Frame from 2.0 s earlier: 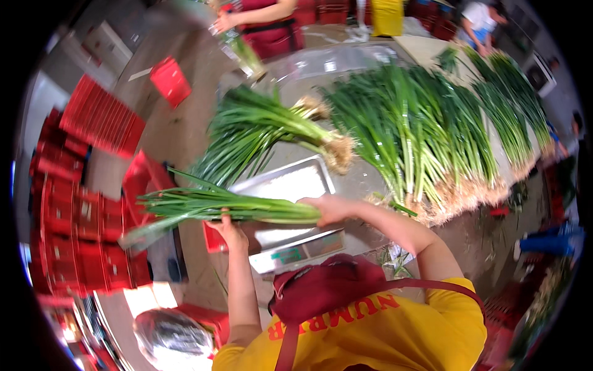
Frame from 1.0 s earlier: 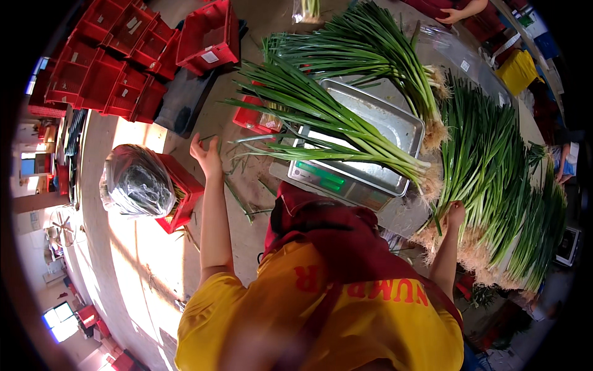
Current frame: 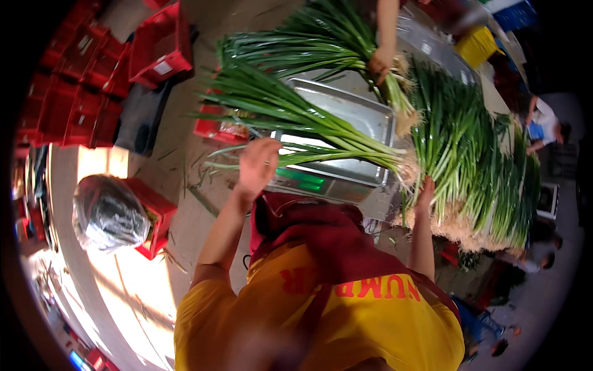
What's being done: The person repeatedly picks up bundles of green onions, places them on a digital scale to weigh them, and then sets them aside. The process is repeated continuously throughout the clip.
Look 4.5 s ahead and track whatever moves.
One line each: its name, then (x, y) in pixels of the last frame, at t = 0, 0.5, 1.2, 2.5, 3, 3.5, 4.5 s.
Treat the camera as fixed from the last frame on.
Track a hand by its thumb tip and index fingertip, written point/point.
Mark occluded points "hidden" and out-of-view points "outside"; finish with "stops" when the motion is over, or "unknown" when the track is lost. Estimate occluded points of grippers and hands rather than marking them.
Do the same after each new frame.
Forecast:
bunch of green onions: (320, 130) (304, 124) (303, 121) (329, 132) stops
single green onion: hidden hidden hidden hidden hidden (435, 121) (378, 122)
left hand: (273, 152)/(278, 146) (340, 154)/(359, 131) (342, 150)/(358, 131) (334, 150)/(350, 130) (332, 149)/(348, 129) (337, 152)/(350, 130) (410, 157)/(412, 152)
right hand: (430, 178)/(426, 176) (404, 180)/(416, 173) (366, 160)/(379, 140) (422, 179)/(436, 176) (422, 171)/(437, 168) (439, 175)/(441, 173) (412, 175)/(410, 170)

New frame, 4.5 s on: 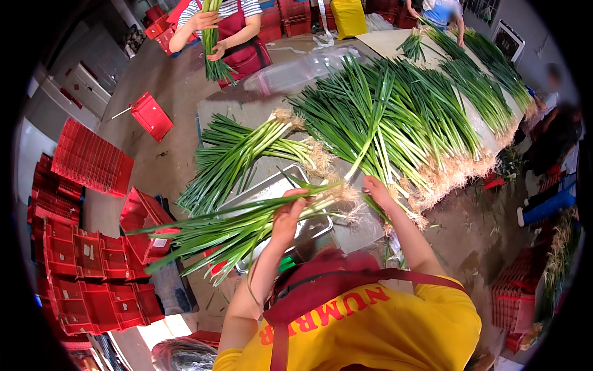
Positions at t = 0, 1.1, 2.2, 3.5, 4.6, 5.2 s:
single green onion: (255, 205) (224, 216) (240, 220) hidden hidden hidden
left hand: (302, 199)/(304, 192) (208, 221)/(216, 216) (227, 223)/(226, 215) (216, 251)/(220, 248) (263, 234)/(258, 226) (276, 224)/(274, 211)
right hand: (363, 182)/(362, 179) (384, 166)/(395, 165) (340, 176)/(342, 181) (362, 195)/(362, 188) (296, 214)/(297, 209) (311, 192)/(311, 192)

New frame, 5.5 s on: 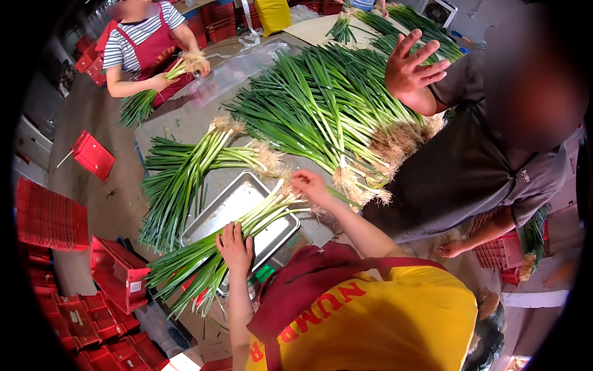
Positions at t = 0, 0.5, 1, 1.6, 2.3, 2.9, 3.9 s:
left hand: (249, 238)/(238, 225) (248, 238)/(238, 224) (250, 239)/(238, 224) (278, 287)/(280, 274) (253, 316)/(258, 309) (266, 319)/(264, 317) (218, 294)/(207, 289)
right hand: (291, 182)/(291, 181) (319, 180)/(320, 179) (331, 203)/(335, 180) (336, 266)/(329, 258) (350, 257)/(344, 264) (383, 199)/(346, 199) (336, 200)/(337, 188)

